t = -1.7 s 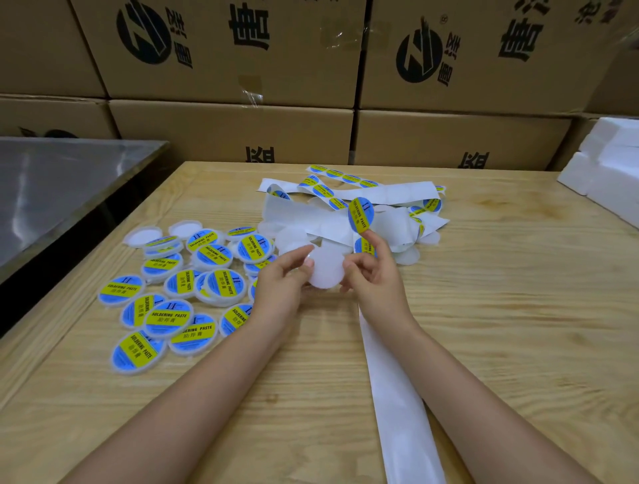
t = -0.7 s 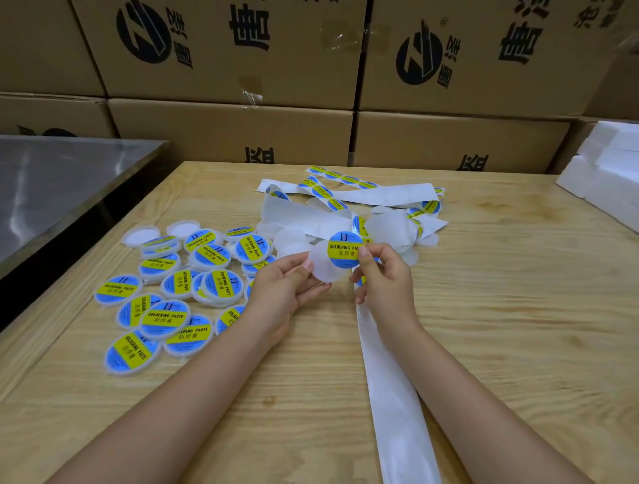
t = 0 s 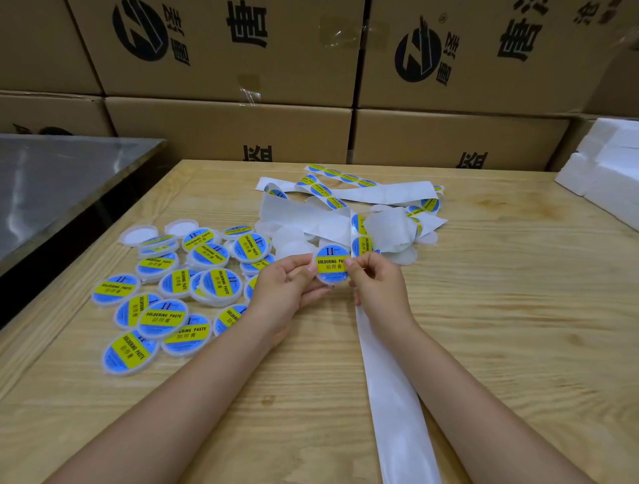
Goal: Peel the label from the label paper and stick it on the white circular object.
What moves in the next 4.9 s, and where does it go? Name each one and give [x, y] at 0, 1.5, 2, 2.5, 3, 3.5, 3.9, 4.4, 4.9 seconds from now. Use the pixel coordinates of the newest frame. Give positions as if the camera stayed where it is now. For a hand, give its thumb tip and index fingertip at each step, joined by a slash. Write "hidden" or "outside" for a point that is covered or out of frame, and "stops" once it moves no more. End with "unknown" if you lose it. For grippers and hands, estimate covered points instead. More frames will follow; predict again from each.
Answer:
white round plastic lid: [332, 264] [349, 275] [334, 262] [332, 264] [227, 231] [212, 233] [199, 234] stops
round blue and yellow label: [332, 263] [349, 275] [334, 262] [332, 264] [227, 231] [212, 233] [199, 234] stops
round blue and yellow label: hidden hidden hidden hidden hidden [360, 284] [361, 304] [356, 314] [356, 314]
long white label paper strip: [371, 334] [371, 334] [371, 334] [371, 334] [374, 337] [375, 332] [364, 335] [357, 339] [359, 340]
left hand: [313, 264]/[318, 257] [330, 271]/[337, 268] [316, 259]/[323, 254] [312, 255]/[320, 252] [207, 219]/[216, 205] [217, 244]/[216, 225] [356, 300]/[353, 288] [349, 307]/[359, 285] [353, 304]/[355, 291]
right hand: [346, 257]/[349, 273] [359, 246]/[367, 272] [322, 270]/[345, 258] [350, 256]/[349, 259] [370, 266]/[362, 255] [375, 286]/[357, 268] [378, 271]/[361, 262] [365, 252]/[348, 266] [372, 243]/[346, 268]

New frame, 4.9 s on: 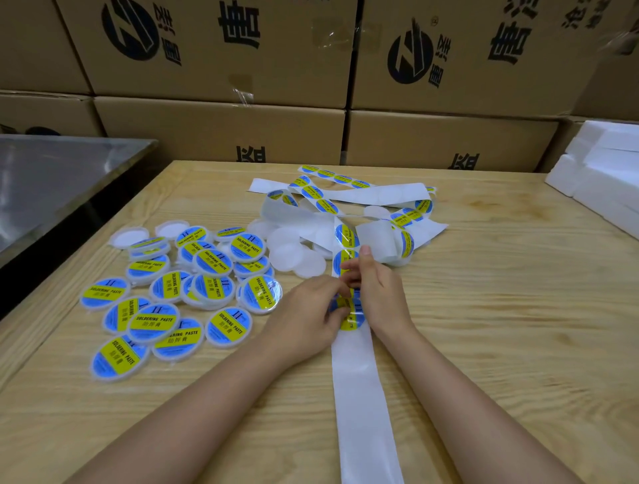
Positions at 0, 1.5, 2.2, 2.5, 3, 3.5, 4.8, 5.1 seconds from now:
white round plastic lid: [287, 256] hidden [322, 281] [328, 272] [317, 259] [326, 262] [331, 255] [327, 258]
round blue and yellow label: [349, 315] [333, 250] [335, 233] [344, 228] [328, 259] [328, 261] [333, 255] [327, 258]
left hand: [346, 305]/[349, 292] [298, 262]/[292, 268] [307, 254]/[318, 262] [307, 265]/[322, 259] [298, 256]/[307, 247] [311, 254]/[315, 248] [322, 263]/[319, 256] [313, 260]/[312, 255]
right hand: [365, 244]/[339, 270] [343, 259]/[343, 264] [337, 274]/[339, 254] [340, 265]/[345, 244] [342, 254]/[332, 263] [345, 255]/[338, 271] [324, 263]/[336, 261] [323, 267]/[341, 239]

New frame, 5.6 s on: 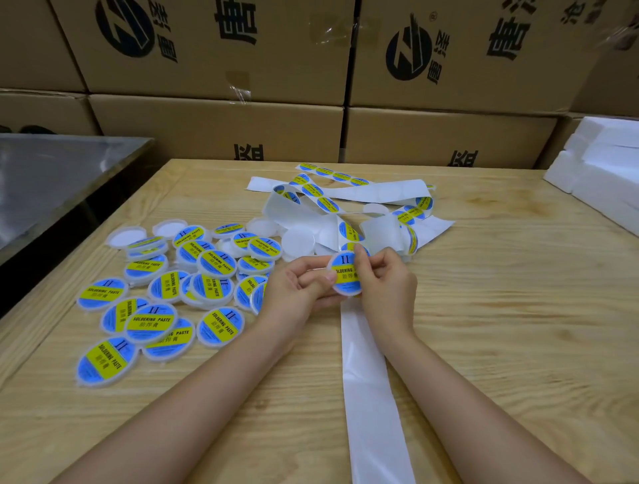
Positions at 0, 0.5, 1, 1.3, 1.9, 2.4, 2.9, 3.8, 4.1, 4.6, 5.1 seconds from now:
white round plastic lid: [346, 272] [329, 255] [292, 245] [238, 255] [242, 264] stops
white round plastic lid: hidden hidden [318, 270] [318, 270] [323, 271] [321, 289] hidden hidden hidden hidden [310, 311]
round blue and yellow label: [346, 272] [329, 255] [292, 245] [238, 255] [242, 264] stops
round blue and yellow label: [348, 285] [348, 285] [348, 285] [348, 285] [348, 285] [348, 285] [352, 303] [351, 307] [348, 301] [343, 304] [337, 275]
round blue and yellow label: hidden hidden [349, 257] [349, 257] [349, 257] [349, 257] [341, 274] [343, 275] [338, 270] [338, 275] [344, 265]
left hand: [333, 273]/[337, 263] [312, 251]/[320, 249] [284, 246]/[282, 221] [223, 253]/[231, 227] [307, 296]/[309, 283] [321, 289]/[298, 292] [347, 308]/[339, 302] [341, 303]/[337, 297] [350, 306]/[353, 274] [344, 309]/[351, 275] [322, 274]/[330, 267]
right hand: [356, 245]/[365, 273] [329, 259]/[341, 249] [359, 255]/[361, 221] [369, 272]/[352, 249] [362, 285]/[347, 257] [363, 289]/[350, 256] [365, 289]/[343, 265] [363, 245]/[345, 279] [368, 244]/[342, 275] [359, 247]/[335, 271] [361, 247]/[349, 278]

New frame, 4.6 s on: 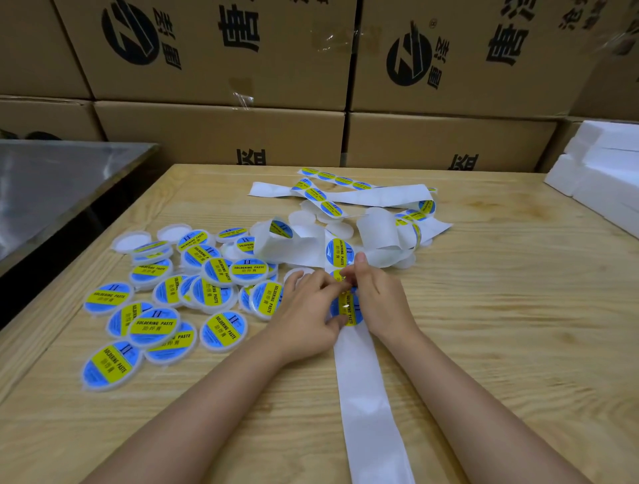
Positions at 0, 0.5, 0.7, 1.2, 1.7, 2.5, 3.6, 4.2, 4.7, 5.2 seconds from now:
white round plastic lid: hidden [314, 315] [314, 315] [314, 315] [312, 313] [321, 285] [318, 266] [321, 271] stops
round blue and yellow label: [346, 307] [341, 279] [323, 265] [328, 263] [339, 255] [342, 230] [355, 222] [329, 267] [326, 273] [324, 271]
round blue and yellow label: [340, 278] [347, 269] [349, 265] [349, 265] [349, 265] [349, 265] [349, 265] hidden hidden hidden
left hand: [347, 312]/[354, 278] [326, 278]/[333, 271] [310, 267]/[311, 257] [308, 269]/[314, 252] [326, 315]/[316, 278] [330, 303]/[327, 245] [298, 261]/[310, 251] [305, 261]/[313, 257] [309, 263]/[317, 261] [309, 261]/[314, 266]
right hand: [362, 251]/[338, 274] [364, 251]/[352, 282] [348, 273]/[343, 276] [341, 265]/[344, 267] [350, 261]/[352, 265] [332, 272]/[343, 240] [349, 247]/[357, 235] [341, 263]/[344, 274] [336, 269]/[339, 278] [334, 267]/[338, 273]

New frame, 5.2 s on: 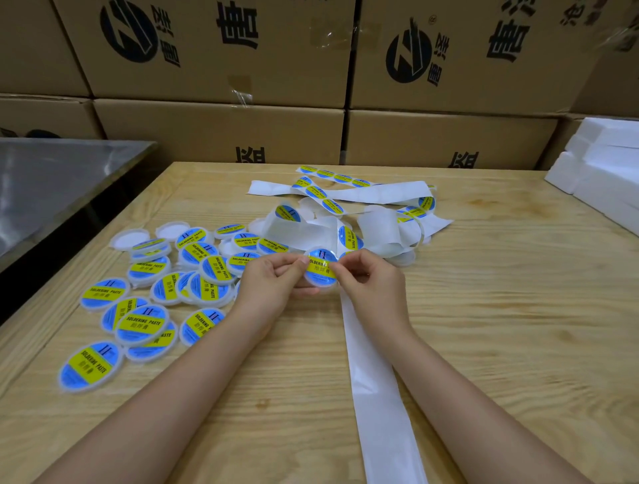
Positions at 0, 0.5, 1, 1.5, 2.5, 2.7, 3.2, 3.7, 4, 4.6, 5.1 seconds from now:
white round plastic lid: [321, 268] [333, 268] [328, 264] [320, 268] [259, 262] [246, 261] stops
round blue and yellow label: [321, 268] [332, 268] [328, 264] [319, 268] [258, 262] [246, 261] stops
round blue and yellow label: hidden hidden hidden hidden [350, 273] [354, 287] [346, 295] [337, 283] [343, 291] [343, 272] [340, 250]
long white label paper strip: [358, 336] [358, 336] [358, 336] [358, 336] [361, 334] [366, 337] [356, 335] [345, 333] [349, 333] [371, 332] [369, 341]
left hand: [306, 258]/[311, 263] [319, 263]/[321, 265] [317, 265]/[315, 264] [303, 259]/[311, 258] [278, 253]/[290, 242] [345, 301]/[356, 289] [345, 310]/[346, 284] [328, 296]/[328, 272] [327, 283]/[329, 280] [329, 270]/[335, 271] [319, 261]/[325, 258]
right hand: [331, 264]/[335, 270] [345, 252]/[342, 259] [318, 266]/[334, 252] [338, 252]/[338, 266] [362, 266]/[350, 260] [374, 266]/[360, 257] [355, 273]/[360, 255] [344, 265]/[341, 257] [354, 265]/[344, 260] [386, 257]/[375, 241] [351, 251]/[351, 256]

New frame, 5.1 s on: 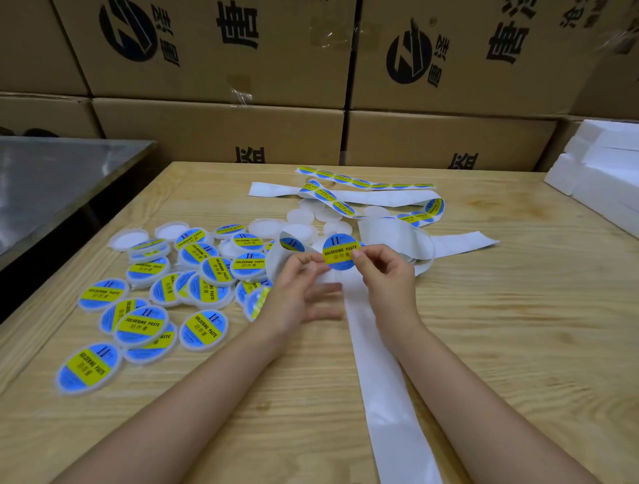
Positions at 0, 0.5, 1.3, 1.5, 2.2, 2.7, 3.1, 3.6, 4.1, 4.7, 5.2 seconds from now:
white round plastic lid: hidden hidden [315, 286] [318, 280] [325, 279] [325, 263] [327, 265] [328, 265] stops
round blue and yellow label: [340, 251] [343, 245] [369, 223] [366, 223] [360, 218] [346, 233] [332, 261] stops
left hand: [319, 263]/[326, 259] [298, 254]/[285, 231] [320, 294]/[305, 281] [331, 291]/[308, 263] [313, 271]/[306, 230] [303, 261]/[311, 250] [307, 261]/[315, 250] [311, 261]/[317, 252] [312, 262]/[317, 253] [317, 266]/[317, 257] [319, 263]/[321, 256]
right hand: [351, 252]/[352, 257] [354, 248]/[351, 249] [339, 257]/[363, 235] [328, 270]/[361, 234] [342, 263]/[361, 228] [357, 243]/[356, 239] [344, 253]/[342, 264] [342, 255]/[340, 267] [341, 256]/[340, 268] [339, 262]/[343, 273] [341, 257]/[367, 224]

